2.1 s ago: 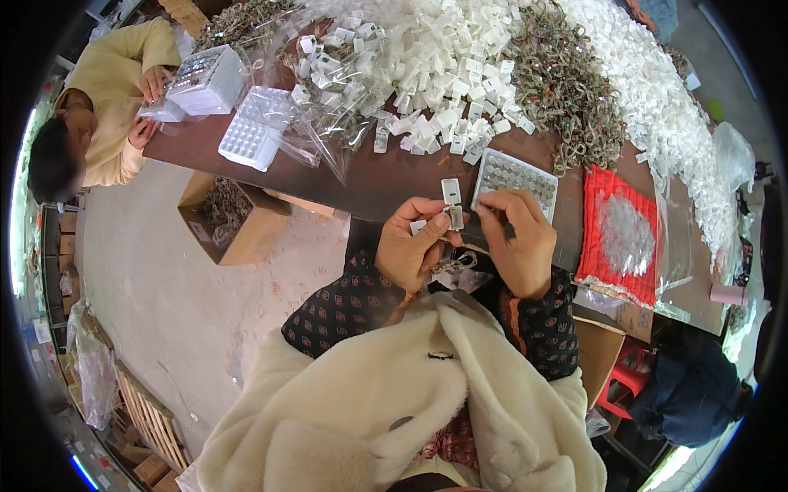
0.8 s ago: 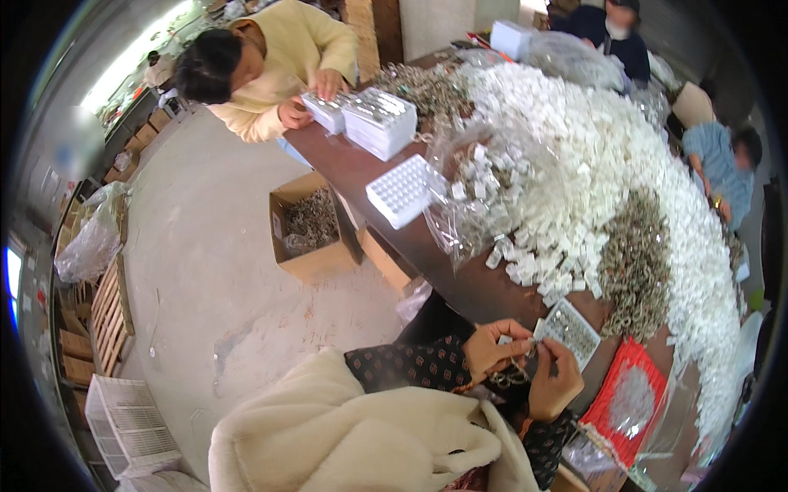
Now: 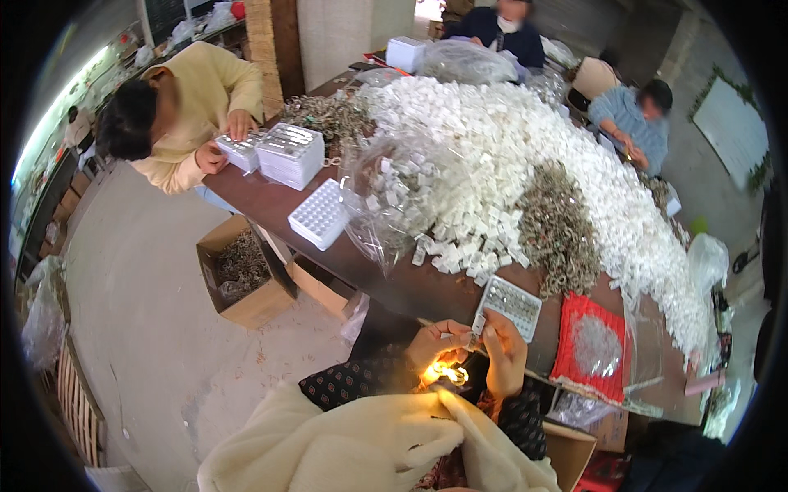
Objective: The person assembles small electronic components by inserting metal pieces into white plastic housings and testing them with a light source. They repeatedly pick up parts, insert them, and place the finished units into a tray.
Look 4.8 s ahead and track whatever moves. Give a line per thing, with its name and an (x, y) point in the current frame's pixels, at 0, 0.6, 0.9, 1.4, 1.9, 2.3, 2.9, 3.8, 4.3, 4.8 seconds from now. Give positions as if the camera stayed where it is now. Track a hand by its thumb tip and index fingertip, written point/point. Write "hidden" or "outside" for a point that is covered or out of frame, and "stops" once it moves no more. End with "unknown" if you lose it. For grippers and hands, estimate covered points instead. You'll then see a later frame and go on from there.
white plastic battery housing with LED wire: (475, 335) (488, 338) (494, 344) (481, 358) (480, 353) (495, 356) (507, 362) (492, 362) (493, 359) (469, 348)
left hand: (465, 335)/(468, 334) (482, 331)/(489, 331) (493, 338)/(498, 334) (476, 345)/(482, 353) (475, 346)/(476, 353) (494, 350)/(496, 353) (508, 358)/(507, 355) (483, 361)/(486, 352) (485, 356)/(487, 347) (470, 331)/(475, 335)
right hand: (485, 333)/(482, 318) (493, 351)/(495, 336) (499, 354)/(503, 342) (499, 383)/(511, 365) (570, 359)/(575, 352) (588, 355)/(590, 350) (521, 363)/(519, 362) (504, 363)/(506, 359) (508, 358)/(510, 353) (537, 280)/(541, 277)

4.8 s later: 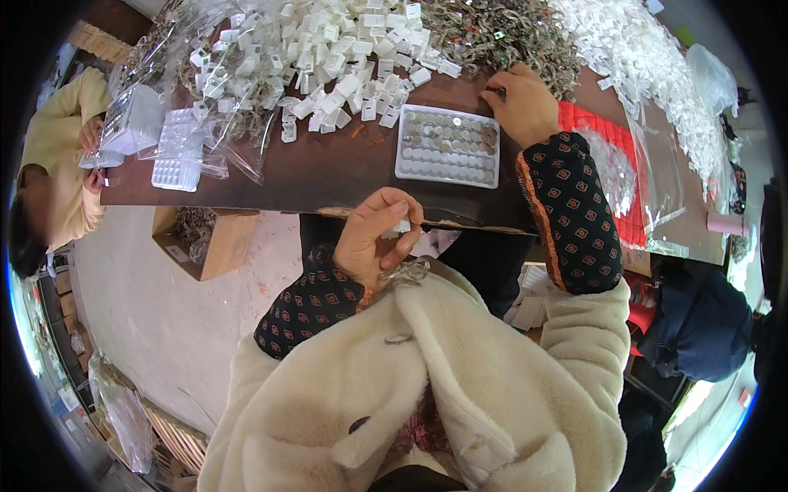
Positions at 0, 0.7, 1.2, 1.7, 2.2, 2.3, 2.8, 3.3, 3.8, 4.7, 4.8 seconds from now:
white plastic battery housing with LED wire: (401, 228) (411, 215) (402, 232) hidden hidden hidden hidden hidden hidden hidden hidden
white plastic battery housing: hidden hidden hidden hidden hidden hidden (438, 211) (426, 207) (397, 208) (386, 206) (386, 212)
coiled LED wire bundle: (502, 91) (506, 152) (447, 232) (443, 225) (436, 225) (437, 224) (478, 218) (469, 223) (451, 244) (443, 249) (441, 256)
left hand: (396, 203)/(406, 205) (437, 215)/(441, 203) (434, 225)/(437, 224) (321, 130)/(312, 122) (325, 126)/(317, 123) (323, 126)/(314, 124) (437, 223)/(428, 186) (415, 225)/(417, 202) (404, 240)/(392, 216) (396, 241)/(383, 219) (395, 244)/(383, 224)
right hand: (488, 91)/(494, 85) (519, 159)/(505, 144) (458, 233)/(450, 221) (454, 233)/(452, 221) (445, 231)/(441, 221) (447, 230)/(443, 220) (470, 219)/(469, 204) (464, 222)/(463, 204) (432, 239)/(429, 229) (414, 250)/(418, 234) (414, 253)/(421, 241)

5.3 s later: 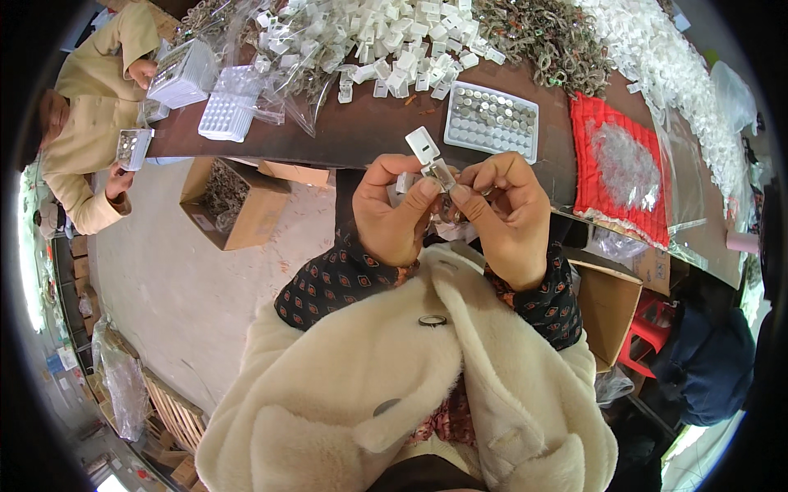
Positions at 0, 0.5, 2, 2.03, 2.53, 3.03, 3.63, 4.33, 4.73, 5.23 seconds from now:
white plastic battery housing: (430, 157) (435, 152) (442, 144) (443, 143) (430, 140) (440, 133) (435, 141) (437, 168) (437, 165) (463, 185)
coiled LED wire bundle: (453, 209) (440, 213) (441, 203) (442, 203) (441, 183) (443, 191) (441, 207) (443, 219) (444, 216) (454, 228)
left hand: (427, 188)/(418, 167) (425, 174)/(423, 161) (432, 159)/(432, 154) (433, 160)/(433, 155) (424, 150)/(426, 150) (434, 149)/(436, 148) (435, 153)/(434, 155) (422, 162)/(435, 163) (418, 161)/(434, 162) (445, 177)/(462, 170)
right hand: (457, 194)/(474, 185) (459, 195)/(456, 174) (464, 166)/(459, 148) (466, 166)/(461, 147) (475, 118)/(471, 99) (463, 145)/(459, 135) (448, 175)/(441, 152) (453, 190)/(449, 169) (453, 175)/(451, 161) (530, 189)/(531, 168)

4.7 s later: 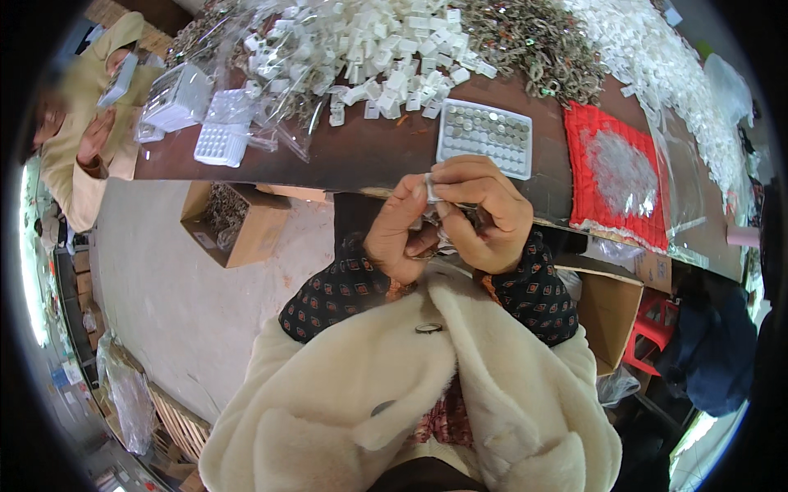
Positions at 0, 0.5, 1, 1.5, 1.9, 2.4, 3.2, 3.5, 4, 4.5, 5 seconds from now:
white plastic battery housing: (430, 189) (457, 205) (473, 204) (478, 199) (481, 208) (475, 206) (431, 192) (382, 176) (259, 29) hidden hidden
coiled LED wire bundle: (438, 239) (449, 249) (463, 241) (468, 237) (473, 243) (467, 242) (425, 228) (394, 222) hidden hidden hidden
left hand: (410, 184)/(427, 185) (439, 199)/(456, 190) (457, 214)/(462, 190) (468, 193)/(478, 186) (472, 207)/(476, 199) (469, 203)/(472, 198) (414, 185)/(427, 175) (366, 163)/(377, 148) (265, 17)/outside (351, 123)/(340, 120) (322, 110)/(317, 109)
right hand: (445, 199)/(442, 187) (524, 206)/(524, 185) (577, 139)/(577, 138) (614, 142)/(614, 134) (497, 201)/(495, 197) (493, 203)/(489, 198) (488, 199)/(482, 184) (467, 187)/(458, 177) (462, 204)/(454, 198) (459, 206)/(452, 200) (457, 208)/(448, 203)

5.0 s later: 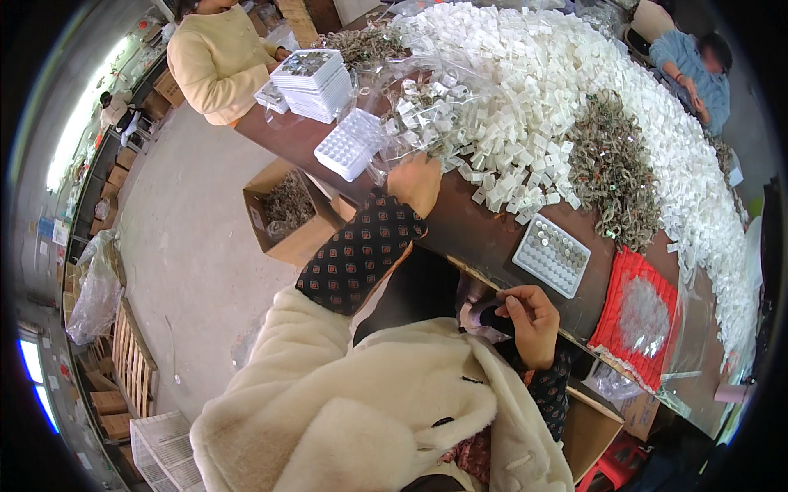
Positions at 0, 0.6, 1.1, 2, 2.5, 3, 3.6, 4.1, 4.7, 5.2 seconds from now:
white plastic battery housing: hidden (516, 293) (425, 214) (390, 178) (428, 242) (509, 310) (508, 313) (502, 315) (496, 305) (481, 303)
clear plastic bag of assembled lights: (426, 117) (426, 117) (426, 117) (419, 107) (410, 122) stops
left hand: (437, 174)/(434, 172) (503, 298)/(506, 290) (419, 227)/(421, 210) (390, 186)/(390, 174) (422, 251)/(426, 236) (496, 327)/(507, 311) (495, 327)/(504, 312) (489, 329)/(498, 315) (481, 322)/(489, 310) (468, 316)/(477, 301)
right hand: (512, 300)/(506, 293) (530, 287)/(528, 277) (451, 184)/(471, 162) (411, 149)/(430, 144) (683, 312)/(688, 315) (524, 332)/(513, 335) (513, 327)/(504, 335) (510, 330)/(502, 336) (552, 277)/(548, 273) (614, 223)/(612, 219)

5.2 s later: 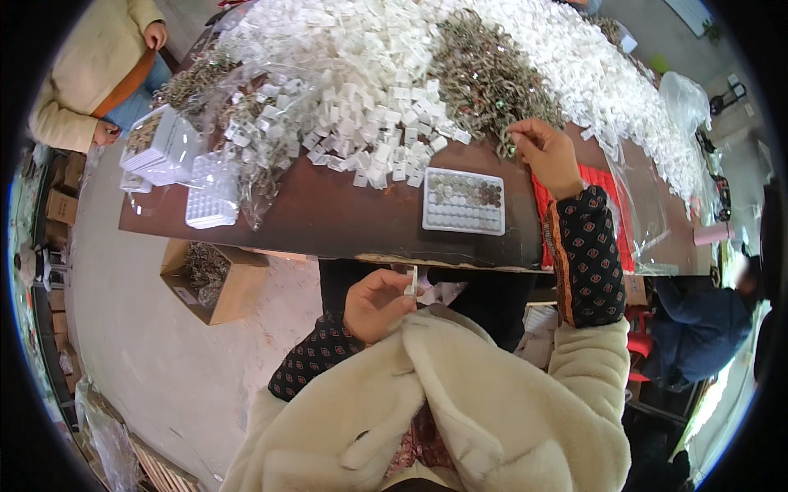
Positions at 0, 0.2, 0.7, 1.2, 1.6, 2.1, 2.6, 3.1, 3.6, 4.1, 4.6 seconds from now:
white plastic battery housing: (414, 283) (424, 284) (407, 270) (429, 270) (431, 268) (404, 281) (418, 287) (403, 280) (395, 285) (391, 269) (392, 276)
coiled LED wire bundle: hidden hidden (499, 90) (542, 129) (444, 288) (459, 308) (456, 305) (443, 319) (456, 307) (436, 303) (420, 296)
left hand: (408, 302)/(408, 284) (415, 303)/(419, 285) (403, 290)/(406, 272) (421, 296)/(424, 274) (423, 290)/(427, 267) (408, 299)/(404, 284) (421, 318)/(411, 302) (411, 310)/(397, 292) (398, 310)/(385, 299) (392, 292)/(381, 284) (325, 275)/(324, 272)
right hand: (515, 139)/(511, 136) (512, 121)/(509, 114) (494, 88)/(496, 82) (551, 136)/(537, 123) (454, 284)/(443, 270) (438, 300)/(435, 291) (443, 297)/(438, 291) (425, 314)/(418, 304) (425, 306)/(433, 300) (411, 305)/(407, 286) (401, 302)/(398, 288)

